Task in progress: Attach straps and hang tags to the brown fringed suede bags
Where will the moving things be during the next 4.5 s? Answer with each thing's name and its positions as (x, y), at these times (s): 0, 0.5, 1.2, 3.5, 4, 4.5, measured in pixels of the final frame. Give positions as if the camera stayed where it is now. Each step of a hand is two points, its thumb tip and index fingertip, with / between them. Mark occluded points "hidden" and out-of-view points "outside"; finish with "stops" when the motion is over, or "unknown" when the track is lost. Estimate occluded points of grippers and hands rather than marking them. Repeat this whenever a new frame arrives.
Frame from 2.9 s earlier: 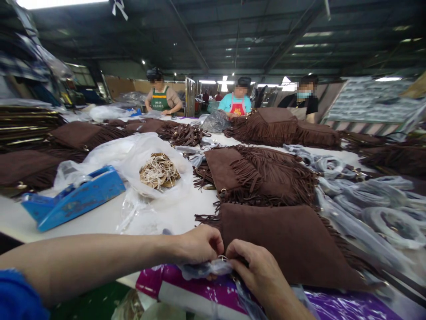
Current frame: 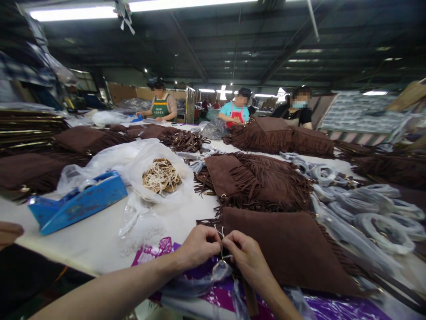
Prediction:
brown fringed suede bag: (229, 177) (229, 177) (229, 177) (246, 183) (286, 233) (280, 232)
kraft hang tag with string: (250, 298) (246, 271) (228, 240) hidden hidden hidden
left hand: (218, 249)/(220, 252) (214, 241)/(216, 236) (216, 238)/(214, 236) (239, 194)/(237, 189) (240, 253)/(251, 259) (222, 216)/(220, 212)
right hand: (224, 240)/(227, 252) (243, 242)/(235, 241) (233, 237)/(230, 246) unknown

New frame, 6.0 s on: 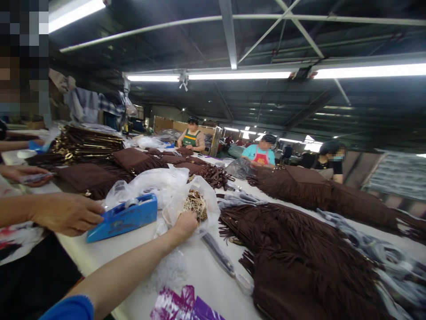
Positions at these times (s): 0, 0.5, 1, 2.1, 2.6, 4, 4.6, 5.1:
kraft hang tag with string: hidden hidden (237, 237) outside outside hidden hidden hidden
plastic-wrapped tassel with metal ring: (218, 253) (218, 253) (218, 253) (218, 253) (220, 250) (198, 251) stops
left hand: (194, 225)/(194, 230) (198, 223)/(198, 227) (230, 223)/(231, 231) (284, 313)/(285, 312) (255, 293)/(258, 284) (239, 289)/(238, 284) (238, 292)/(237, 283) (238, 294)/(244, 280)

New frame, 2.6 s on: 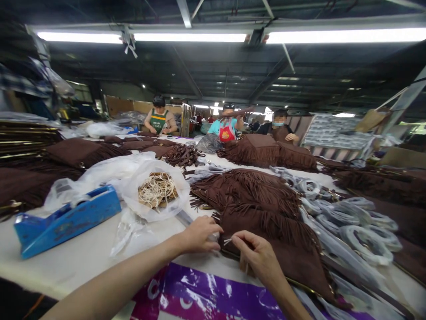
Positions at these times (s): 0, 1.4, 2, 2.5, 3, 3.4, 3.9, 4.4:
plastic-wrapped tassel with metal ring: (187, 220) (166, 228) (165, 228) (165, 228) (163, 232) (164, 234) (163, 233) (166, 228)
left hand: (219, 243)/(221, 236) (205, 245)/(206, 242) (205, 248)/(205, 241) (204, 249)/(210, 237) (200, 237)/(211, 242) (202, 243)/(209, 244) (200, 232)/(206, 237) (204, 217)/(206, 221)
right hand: (232, 237)/(233, 247) (223, 243)/(223, 248) (218, 239)/(219, 249) (216, 239)/(218, 251) (213, 241)/(215, 250) (213, 240)/(214, 250) (217, 244)/(212, 236) (213, 229)/(209, 231)

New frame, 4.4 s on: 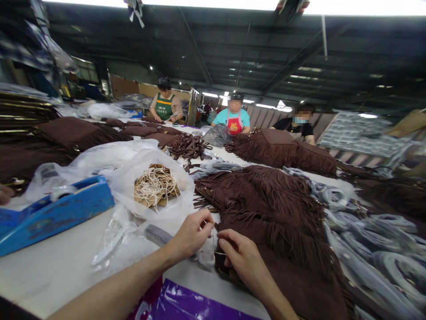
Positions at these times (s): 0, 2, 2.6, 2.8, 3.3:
kraft hang tag with string: hidden hidden (231, 262) (230, 256) (228, 244)
left hand: (210, 227)/(213, 232) (216, 239)/(214, 243) (210, 233)/(210, 235) (215, 244)/(223, 241) (223, 246)/(222, 245)

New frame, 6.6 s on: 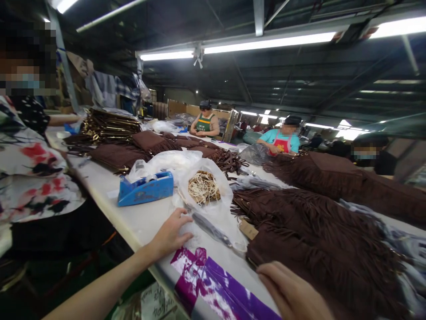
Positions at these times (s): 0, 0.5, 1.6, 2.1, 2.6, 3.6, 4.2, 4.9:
brown fringed suede bag: (310, 271) (310, 271) (310, 271) (310, 271) (310, 271) (323, 276) (328, 278) (319, 273)
left hand: (190, 235)/(194, 223) (193, 236)/(201, 223) (248, 281)/(251, 264) outside outside (286, 263)/(305, 259) (283, 252)/(294, 258) (278, 239)/(286, 238)
right hand: (266, 279)/(260, 281) (209, 238)/(207, 245) unknown

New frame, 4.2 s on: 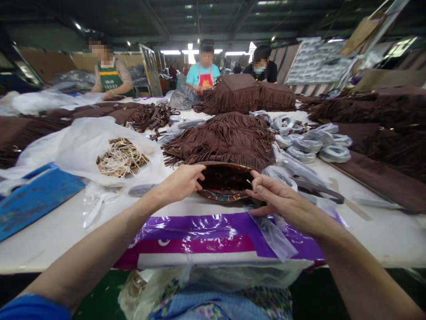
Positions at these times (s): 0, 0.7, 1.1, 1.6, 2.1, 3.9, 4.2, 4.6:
brown fringed suede bag: (228, 176) (227, 176) (233, 175) (233, 179) (235, 178) (240, 185) (231, 186) (232, 187)
coiled plastic-wrapped strap with gold clasp: (280, 180) (280, 180) (280, 180) (280, 180) (280, 180) (258, 132) (182, 172) (173, 190)
left hand: (199, 178)/(209, 176) (200, 169)/(206, 165) (194, 167)/(200, 164) (199, 176)/(204, 172) (197, 175)/(204, 172) (266, 88)/(264, 101) (192, 147)/(197, 148) (193, 165)/(195, 168)
right hand: (254, 186)/(254, 196) (237, 184)/(241, 194) (210, 173)/(210, 180) (206, 168)/(207, 176) (209, 176)/(210, 183) (192, 181)/(194, 187) (199, 180)/(199, 186) (198, 175)/(202, 187)

